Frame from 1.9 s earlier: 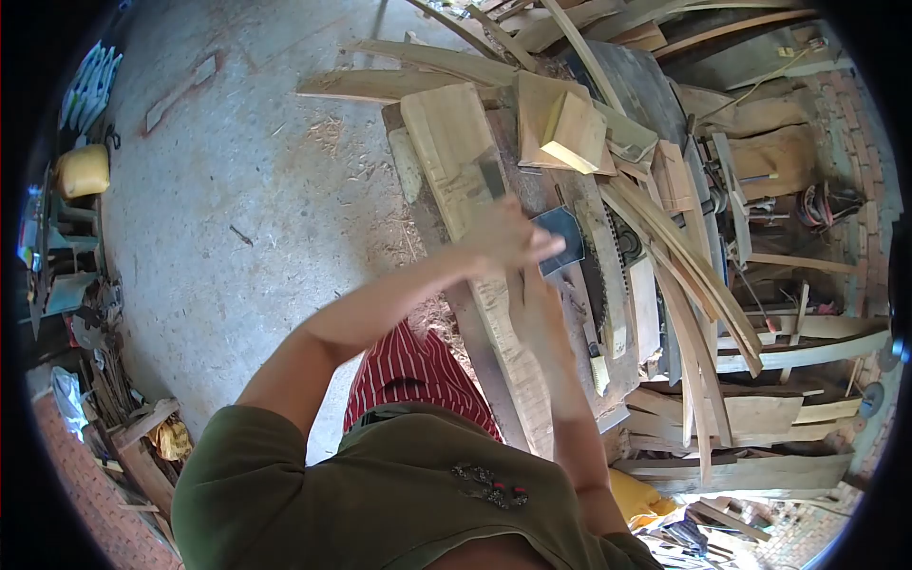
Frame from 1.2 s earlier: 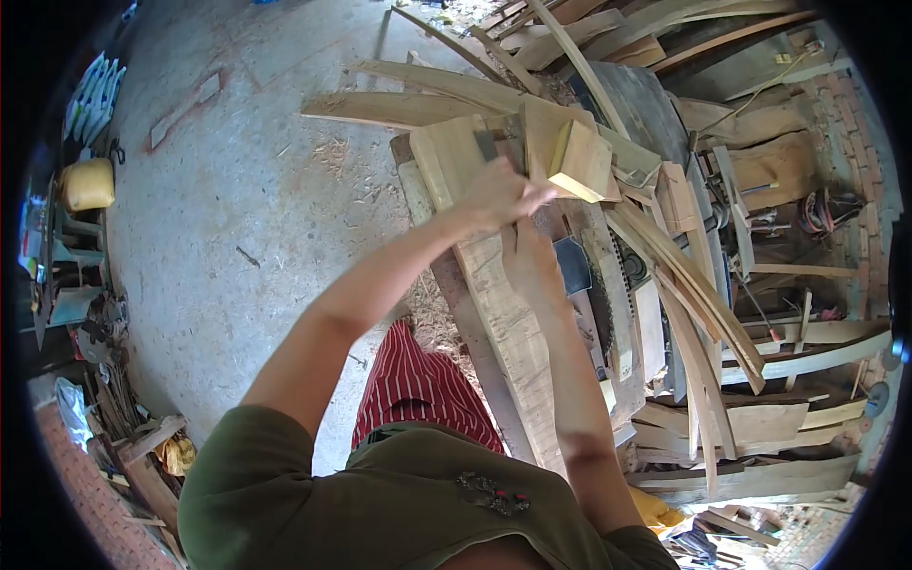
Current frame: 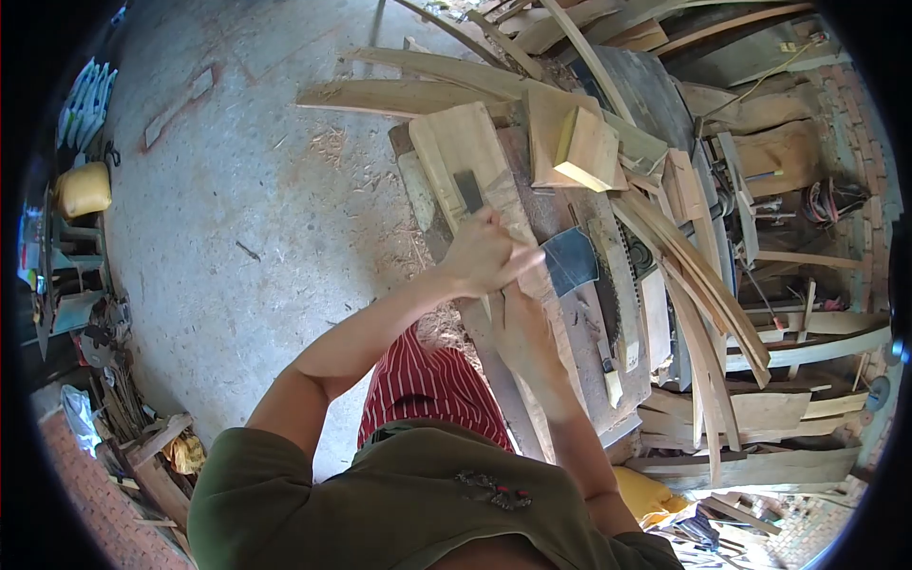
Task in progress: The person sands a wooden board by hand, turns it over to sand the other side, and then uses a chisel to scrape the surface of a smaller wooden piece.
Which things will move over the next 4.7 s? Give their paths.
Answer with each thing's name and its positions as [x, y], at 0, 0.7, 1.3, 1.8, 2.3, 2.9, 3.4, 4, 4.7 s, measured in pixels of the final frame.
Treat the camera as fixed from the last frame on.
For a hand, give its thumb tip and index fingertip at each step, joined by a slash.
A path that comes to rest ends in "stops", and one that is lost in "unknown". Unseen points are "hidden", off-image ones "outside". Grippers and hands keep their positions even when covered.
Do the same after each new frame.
flat wooden sanding stick with dark sandpaper: [484, 242] [469, 230] [466, 215] [450, 168] [489, 208] [531, 381] [534, 407] [545, 415] [549, 386]
left hand: [535, 247]/[509, 260] [524, 238]/[500, 250] [517, 221]/[500, 234] [500, 162]/[479, 187] [535, 213]/[512, 222] [574, 400]/[559, 392] [578, 423]/[561, 404] [583, 425]/[559, 415] [582, 398]/[566, 389]
right hand: [492, 278]/[499, 268] [481, 282]/[489, 269] [477, 269]/[489, 253] [463, 211]/[474, 206] [496, 252]/[506, 240] [537, 416]/[541, 403] [537, 437]/[541, 426] [546, 444]/[550, 434] [553, 422]/[554, 411]

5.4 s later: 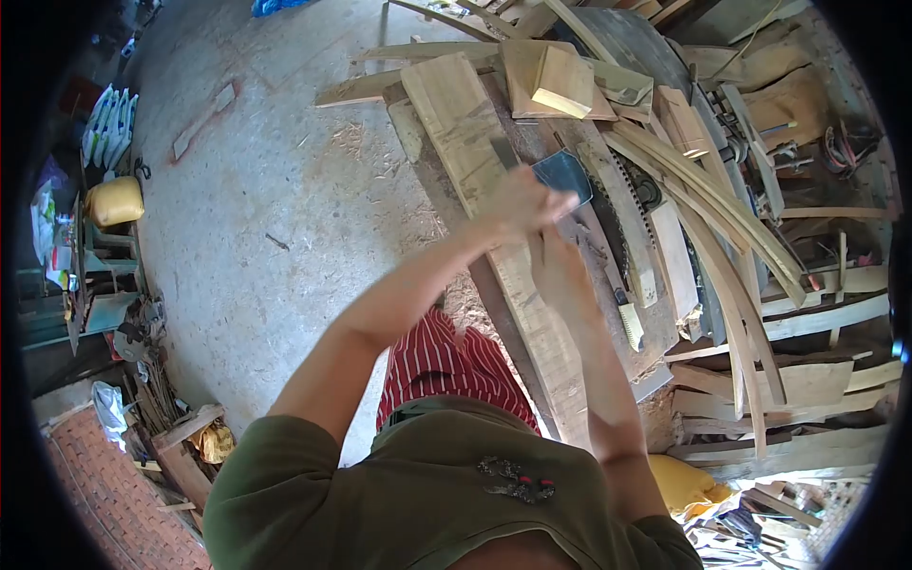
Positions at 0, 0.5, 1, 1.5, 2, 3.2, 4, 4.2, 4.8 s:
flat wooden sanding stick with dark sandpaper: [523, 201] [515, 187] [533, 254] [543, 320] [532, 315] [478, 222] [465, 166] [492, 235] [529, 320]
left hand: [570, 214]/[545, 226] [556, 197]/[537, 204] [583, 265]/[555, 277] [588, 331]/[564, 329] [582, 325]/[551, 327] [527, 227]/[505, 233] [516, 171]/[499, 180] [543, 254]/[519, 255] [578, 334]/[559, 327]
right hand: [536, 245]/[542, 234] [526, 227]/[531, 217] [542, 292]/[549, 284] [552, 353]/[554, 353] [541, 349]/[546, 340] [492, 259]/[502, 256] [478, 200]/[490, 204] [502, 273]/[510, 269] [539, 351]/[542, 343]

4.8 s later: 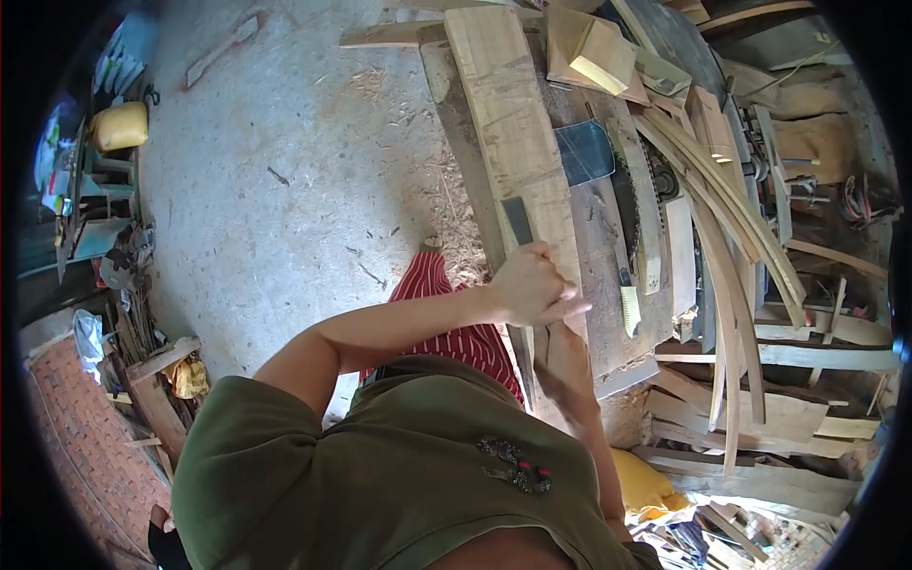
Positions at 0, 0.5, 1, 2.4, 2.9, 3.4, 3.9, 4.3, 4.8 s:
flat wooden sanding stick with dark sandpaper: [533, 281] [536, 309] [545, 281] [534, 142] [528, 139] [537, 137] [550, 177] [566, 279] [572, 294]
left hand: [583, 303]/[561, 294] [585, 326]/[552, 318] [586, 304]/[557, 295] [586, 164]/[561, 175] [577, 161]/[547, 166] [587, 160]/[554, 170] [600, 199]/[558, 206] [615, 302]/[563, 297] [609, 322]/[573, 313]
right hand: [539, 314]/[542, 307] [546, 341]/[544, 333] [543, 323]/[548, 307] [540, 186]/[549, 178] [532, 181]/[540, 174] [540, 181]/[549, 175] [548, 221]/[557, 210] [564, 314]/[570, 306] [569, 334]/[576, 322]

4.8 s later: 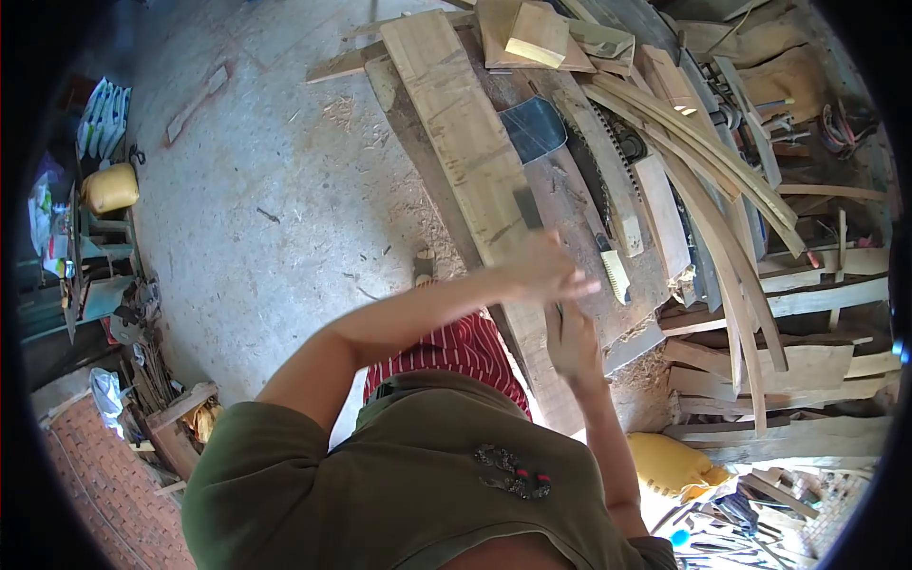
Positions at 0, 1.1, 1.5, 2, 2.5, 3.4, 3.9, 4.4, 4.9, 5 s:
flat wooden sanding stick with dark sandpaper: [544, 265] [539, 252] [524, 189] [513, 168] [498, 141] [486, 156] [469, 174] [472, 206] [453, 170] [437, 132]
left hand: [588, 286]/[551, 286] [585, 269]/[557, 270] [571, 210]/[540, 220] [565, 186]/[533, 197] [547, 156]/[519, 170] [531, 167]/[504, 179] [519, 182]/[490, 195] [519, 212]/[497, 219] [499, 173]/[487, 185] [485, 136]/[472, 151]
right hand: [549, 305]/[555, 293] [546, 292]/[553, 281] [533, 235]/[543, 229] [524, 214]/[533, 210] [506, 185]/[516, 178] [495, 200]/[506, 197] [481, 219]/[492, 216] [484, 243]/[495, 237] [463, 209]/[478, 207] [449, 172]/[465, 170]

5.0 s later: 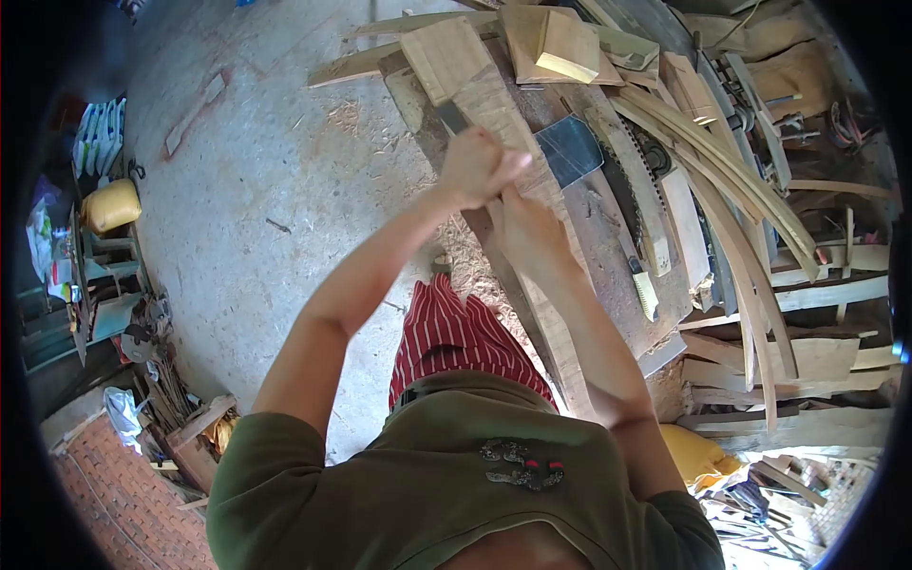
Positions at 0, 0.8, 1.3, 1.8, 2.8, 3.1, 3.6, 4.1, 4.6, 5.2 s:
flat wooden sanding stick with dark sandpaper: [479, 164] [508, 204] [534, 250] [530, 255] [557, 222] [571, 278] [559, 264] [551, 250] [541, 231] [558, 244]
left hand: [533, 172]/[514, 182] [564, 209]/[545, 214] [586, 264]/[551, 263] [583, 272]/[556, 269] [597, 242]/[582, 240] [610, 286]/[592, 286] [599, 268]/[576, 271] [599, 253]/[575, 255] [585, 232]/[559, 237] [610, 255]/[583, 261]
right hand: [496, 209]/[509, 203] [522, 241]/[530, 236] [550, 293]/[553, 283] [547, 302]/[550, 290] [574, 273]/[578, 267] [583, 314]/[585, 303] [571, 298]/[573, 290] [563, 283]/[566, 268] [550, 265]/[555, 249] [567, 280]/[571, 265]

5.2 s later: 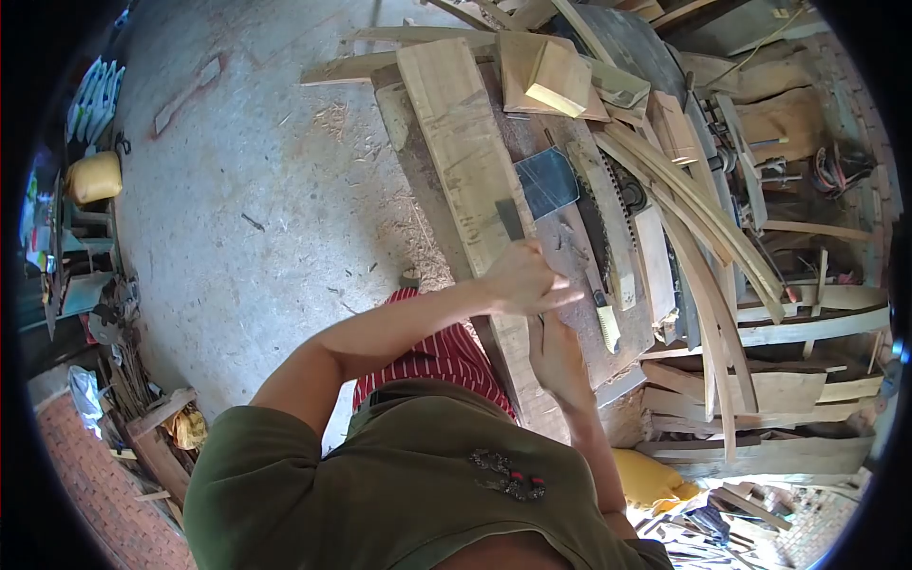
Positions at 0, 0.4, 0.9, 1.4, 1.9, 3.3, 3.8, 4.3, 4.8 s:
flat wooden sanding stick with dark sandpaper: [526, 275] [537, 266] [546, 290] [550, 308] [557, 320] [564, 338] [556, 298] [549, 300] [541, 308]
left hand: [576, 290]/[549, 293] [585, 282]/[548, 284] [594, 305]/[552, 308] [594, 332]/[566, 327] [593, 344]/[571, 336] [603, 357]/[559, 358] [599, 322]/[551, 321] [591, 322]/[547, 317] [583, 324]/[536, 320]
right hand: [532, 311]/[537, 296] [542, 303]/[547, 292] [552, 329]/[557, 317] [559, 350]/[563, 339] [563, 362]/[566, 351] [574, 374]/[565, 374] [564, 334]/[556, 339] [557, 337]/[547, 339] [545, 344]/[541, 338]

